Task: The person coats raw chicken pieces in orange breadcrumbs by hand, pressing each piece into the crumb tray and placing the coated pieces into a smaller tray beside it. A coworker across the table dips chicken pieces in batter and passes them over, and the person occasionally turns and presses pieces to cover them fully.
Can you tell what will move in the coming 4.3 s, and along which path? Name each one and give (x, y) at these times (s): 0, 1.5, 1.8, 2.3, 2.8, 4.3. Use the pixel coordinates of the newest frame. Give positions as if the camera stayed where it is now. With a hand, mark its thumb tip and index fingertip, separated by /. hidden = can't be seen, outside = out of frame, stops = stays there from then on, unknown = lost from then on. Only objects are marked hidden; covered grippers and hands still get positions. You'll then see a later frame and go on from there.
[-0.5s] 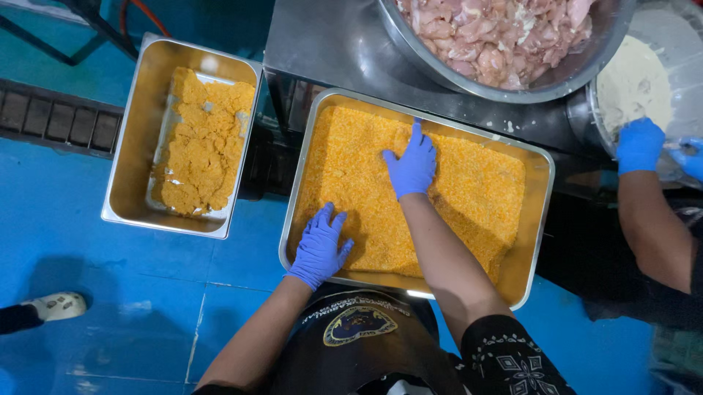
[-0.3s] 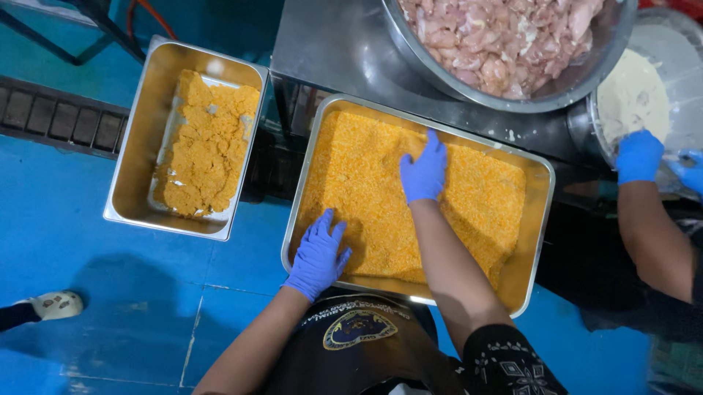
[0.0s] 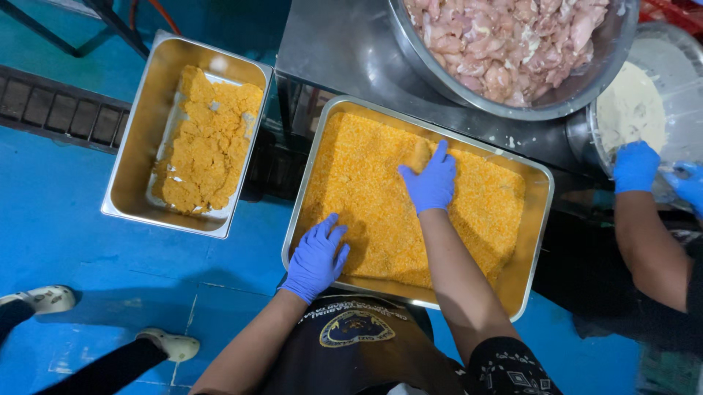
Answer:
breaded chicken piece: (418, 155) (348, 230) (349, 230) (350, 230) (352, 230) hidden
left hand: (345, 249)/(344, 228) (332, 245)/(328, 224) (331, 246)/(327, 224) (332, 248)/(333, 230) (347, 266)/(341, 254) (334, 249)/(335, 234)
right hand: (407, 170)/(446, 145) (362, 237)/(360, 219) (333, 262)/(335, 222) (343, 258)/(349, 216) (379, 260)/(380, 261) (350, 216)/(367, 183)

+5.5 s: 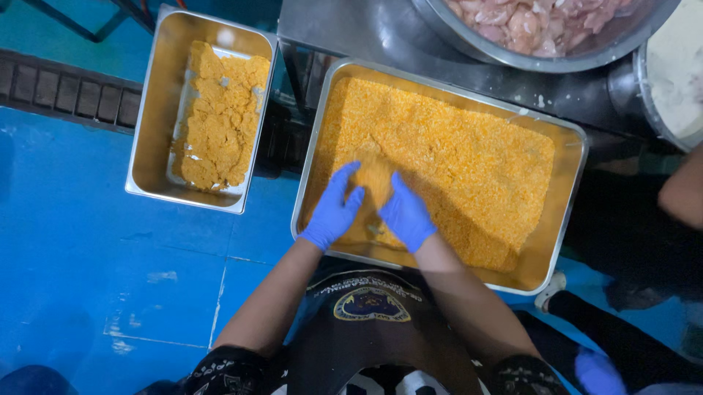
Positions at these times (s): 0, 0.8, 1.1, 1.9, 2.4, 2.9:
breaded chicken piece: (373, 176) (368, 163) (374, 164) (389, 170) (404, 188) (215, 147)
left hand: (358, 195)/(354, 171) (350, 215)/(344, 205) (349, 215)/(343, 205) (348, 214)/(346, 205) (391, 186)/(397, 178) (189, 152)/(204, 129)
right hand: (392, 181)/(377, 181) (341, 185)/(352, 138) (368, 167)/(376, 146) (404, 177)/(412, 166) (419, 190)/(422, 172) (427, 192)/(430, 180)

